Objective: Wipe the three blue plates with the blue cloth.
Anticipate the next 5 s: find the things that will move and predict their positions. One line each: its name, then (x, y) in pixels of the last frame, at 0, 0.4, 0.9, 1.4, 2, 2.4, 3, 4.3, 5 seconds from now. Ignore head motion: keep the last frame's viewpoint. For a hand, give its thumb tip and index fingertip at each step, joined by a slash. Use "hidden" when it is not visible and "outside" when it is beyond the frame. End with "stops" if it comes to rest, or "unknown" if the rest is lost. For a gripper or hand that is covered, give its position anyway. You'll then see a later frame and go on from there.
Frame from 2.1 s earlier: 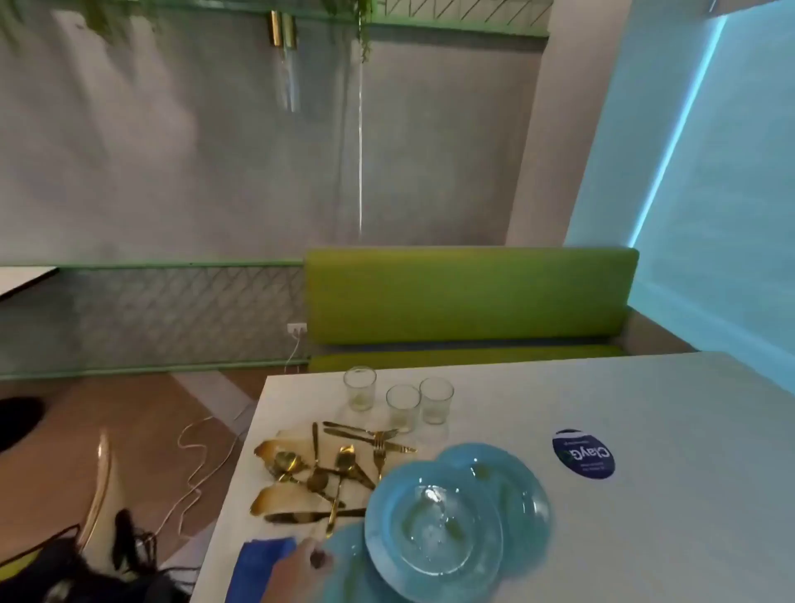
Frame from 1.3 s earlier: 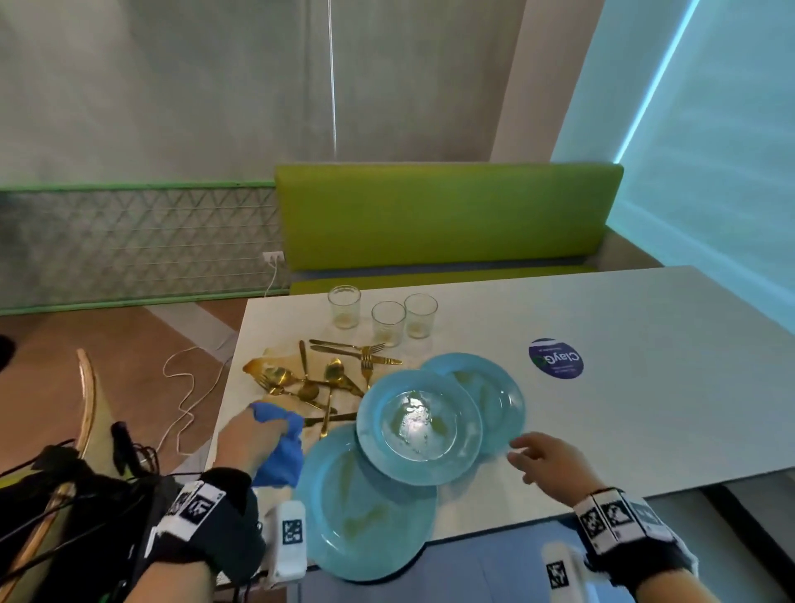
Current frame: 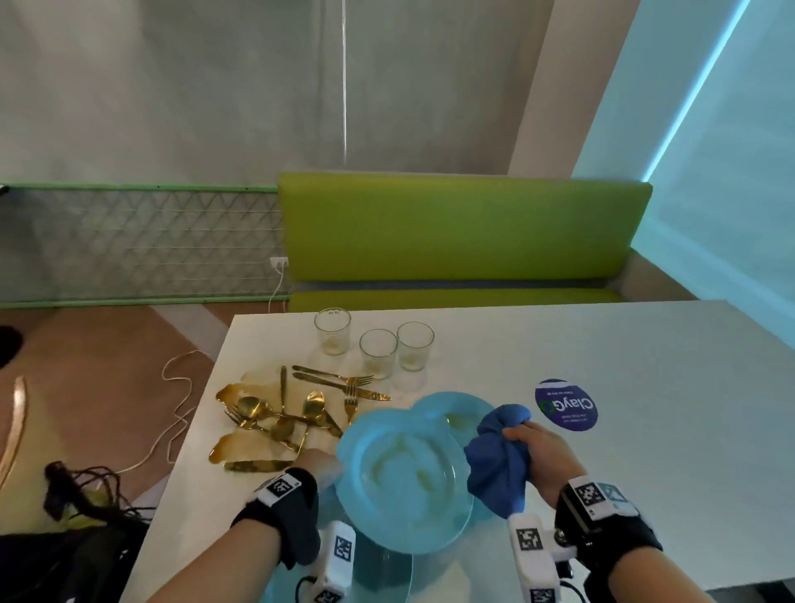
blue cloth: (498, 459) (464, 414) (398, 417) (386, 413) (404, 433) (413, 377) (425, 402) (630, 465) (609, 471)
blue plate: (404, 480) (395, 431) (417, 387) (420, 376) (414, 368) (440, 384) (450, 396) (589, 482) (612, 493)
left hand: (342, 472)/(341, 480) (341, 387)/(346, 395) (351, 343)/(371, 350) (360, 328)/(381, 333) (365, 321)/(386, 323) (390, 335)/(409, 345) (409, 341)/(430, 350) (544, 469)/(552, 468) (509, 446)/(497, 447)
right hand: (504, 434)/(502, 431) (455, 392)/(464, 391) (412, 457)/(393, 414) (399, 452)/(375, 427) (423, 466)/(396, 424) (401, 409)/(398, 373) (417, 432)/(403, 398) (647, 461)/(648, 424) (625, 462)/(626, 429)

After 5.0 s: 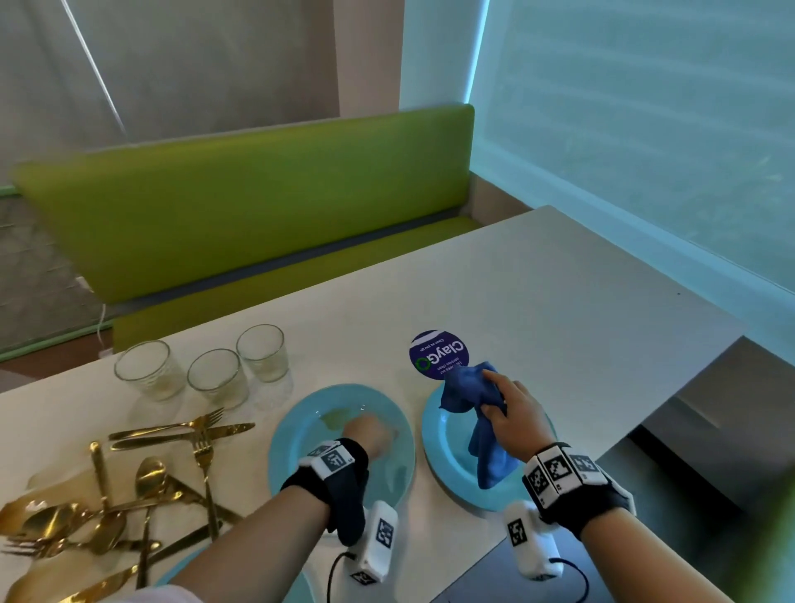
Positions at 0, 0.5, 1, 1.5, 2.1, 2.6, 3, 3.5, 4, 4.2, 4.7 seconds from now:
blue cloth: (479, 416) (424, 418) (339, 364) (323, 326) (273, 330) (318, 319) (370, 355) (361, 450) (524, 357) (516, 374) (509, 380)
blue plate: (342, 454) (349, 456) (299, 419) (260, 407) (251, 393) (255, 400) (256, 406) (333, 397) (458, 425) (478, 436) (492, 435)
left hand: (388, 429)/(378, 431) (294, 461)/(284, 467) (245, 368)/(259, 370) (214, 356)/(233, 353) (217, 344)/(236, 350) (232, 352)/(247, 363) (227, 354)/(242, 371) (279, 354)/(293, 367) (389, 414)/(400, 414) (414, 424)/(418, 426) (433, 443)/(436, 431)
right hand: (489, 406)/(484, 371) (435, 407)/(432, 377) (341, 366)/(340, 336) (327, 341)/(319, 312) (276, 356)/(270, 314) (316, 344)/(308, 304) (373, 360)/(367, 325) (370, 471)/(331, 454) (537, 354)/(530, 328) (529, 366)/(520, 340) (522, 372)/(513, 344)

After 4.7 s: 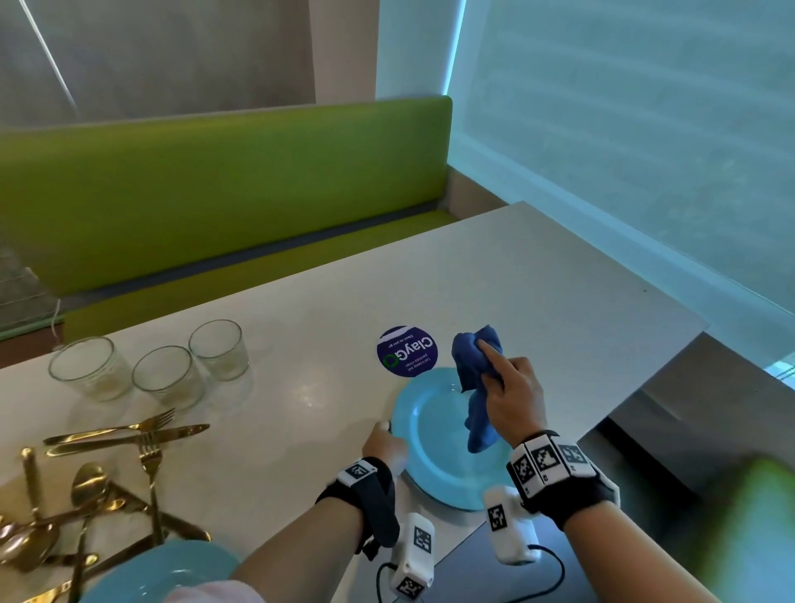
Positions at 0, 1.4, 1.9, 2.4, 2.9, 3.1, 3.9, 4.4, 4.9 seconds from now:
blue cloth: (476, 379) (275, 512) (193, 553) (157, 474) (150, 453) outside (189, 430) (235, 562) (373, 384)
blue plate: (455, 436) (339, 493) stops
blue plate: (161, 579) outside outside outside outside outside outside outside (255, 507)
left hand: (399, 443)/(404, 430) outside (19, 598)/(39, 594) outside outside outside outside outside (177, 472)/(203, 463)
right hand: (488, 370)/(480, 342) (283, 496)/(288, 471) (179, 565)/(208, 495) (152, 521)/(145, 464) (138, 496)/(128, 434) outside (190, 468)/(177, 404) (221, 525)/(216, 463) (378, 353)/(377, 318)

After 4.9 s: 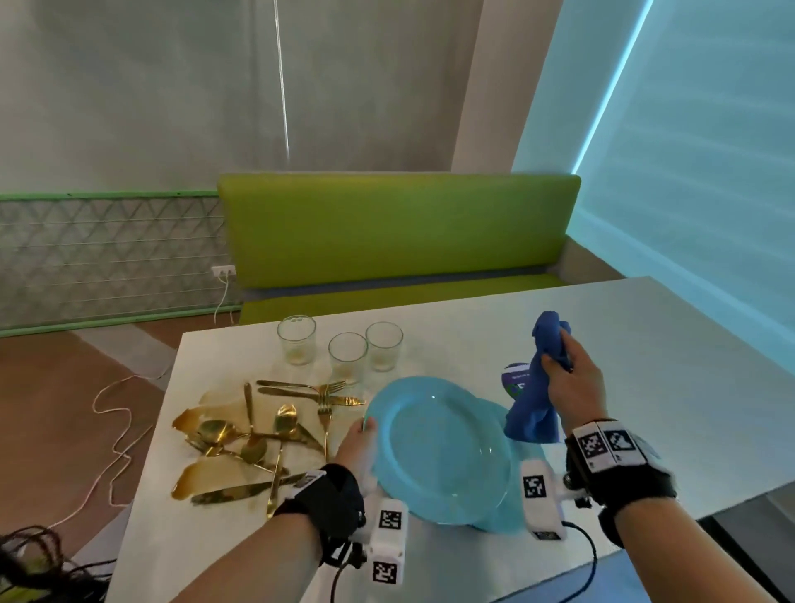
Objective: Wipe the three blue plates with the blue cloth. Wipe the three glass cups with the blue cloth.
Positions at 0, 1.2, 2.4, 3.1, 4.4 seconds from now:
blue cloth: (538, 383) (470, 384) (392, 343) (383, 409) (413, 382)
blue plate: (439, 450) (484, 464) stops
glass cup: (348, 356) (348, 356) (373, 349) (387, 386) (372, 383)
left hand: (373, 416)/(385, 417) (361, 374)/(305, 365) (394, 379)/(388, 327) (385, 417)/(405, 360) (363, 416)/(393, 377)
right hand: (549, 358)/(548, 333) (472, 361)/(476, 342) (392, 393)/(380, 363) (388, 419)/(376, 416) (389, 447)/(377, 431)

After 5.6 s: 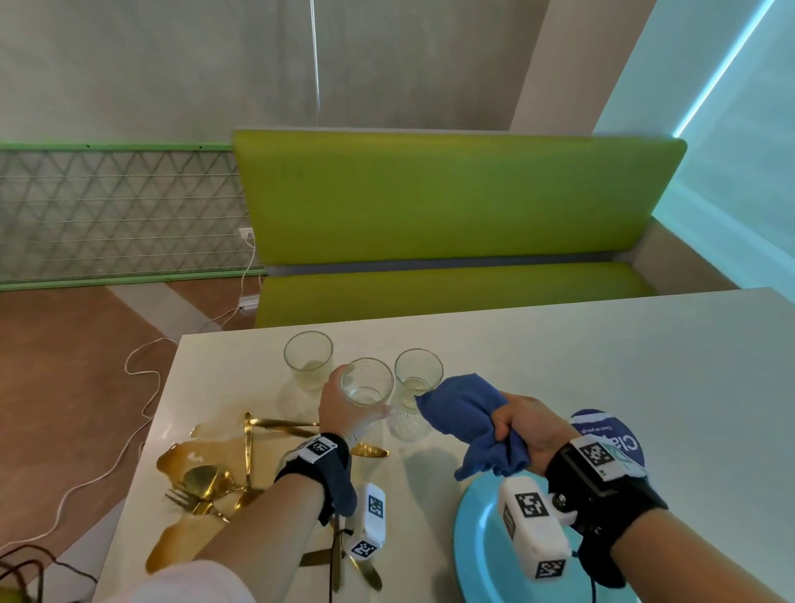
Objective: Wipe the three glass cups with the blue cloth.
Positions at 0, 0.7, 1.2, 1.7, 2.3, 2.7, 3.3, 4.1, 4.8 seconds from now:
blue cloth: (473, 421) (487, 429) (492, 426) (529, 441) (474, 414) (434, 490) (415, 489) (438, 411) (471, 442)
glass cup: (366, 388) (372, 365) stops
glass cup: (417, 377) (417, 377) (417, 377) (429, 383) (463, 419) (417, 450) (403, 448) (363, 407) (416, 402)
left hand: (394, 407)/(353, 367) (391, 382)/(348, 356) (441, 412)/(387, 392) (452, 402)/(408, 370) (476, 464)/(475, 402) (434, 472)/(433, 423) (393, 482)/(408, 416) (388, 439)/(367, 372) (451, 437)/(418, 376)
right hand: (503, 433)/(475, 420) (513, 445)/(479, 417) (515, 442)/(483, 411) (531, 427)/(518, 425) (486, 477)/(446, 425) (423, 496)/(410, 474) (398, 491)/(384, 476) (468, 431)/(437, 401) (480, 447)/(454, 425)

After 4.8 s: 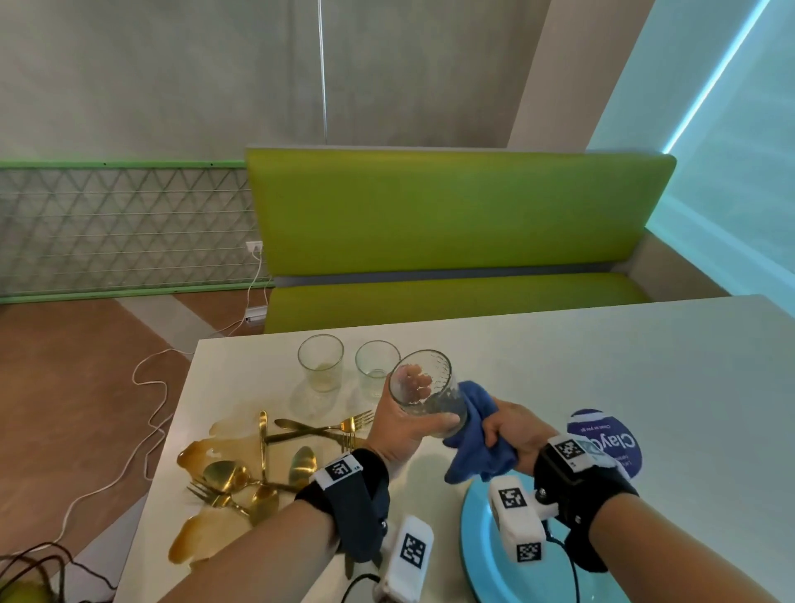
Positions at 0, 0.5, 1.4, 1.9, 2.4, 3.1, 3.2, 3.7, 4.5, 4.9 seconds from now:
blue cloth: (476, 435) (531, 436) (493, 415) (471, 411) (483, 410) (465, 404) (437, 468) (455, 439) (468, 444) (424, 429)
glass cup: (426, 390) (430, 387) (423, 359) stops
glass cup: (322, 362) (322, 362) (322, 362) (322, 362) (329, 347) (428, 408) (430, 420) (413, 463) (426, 465) (403, 398)
left hand: (457, 426)/(426, 372) (462, 395)/(410, 381) (428, 405)/(415, 408) (338, 381)/(288, 352) (353, 363)/(322, 331) (422, 450)/(444, 381) (428, 452)/(447, 397) (391, 506)/(429, 442) (405, 506)/(443, 442) (424, 430)/(423, 383)
right hand: (484, 439)/(460, 420) (556, 440)/(537, 433) (516, 420)/(498, 412) (481, 405)/(473, 404) (482, 392)/(474, 383) (427, 454)/(411, 431) (426, 471)/(411, 457) (457, 542)/(436, 511) (417, 495)/(411, 474) (423, 443)/(394, 392)

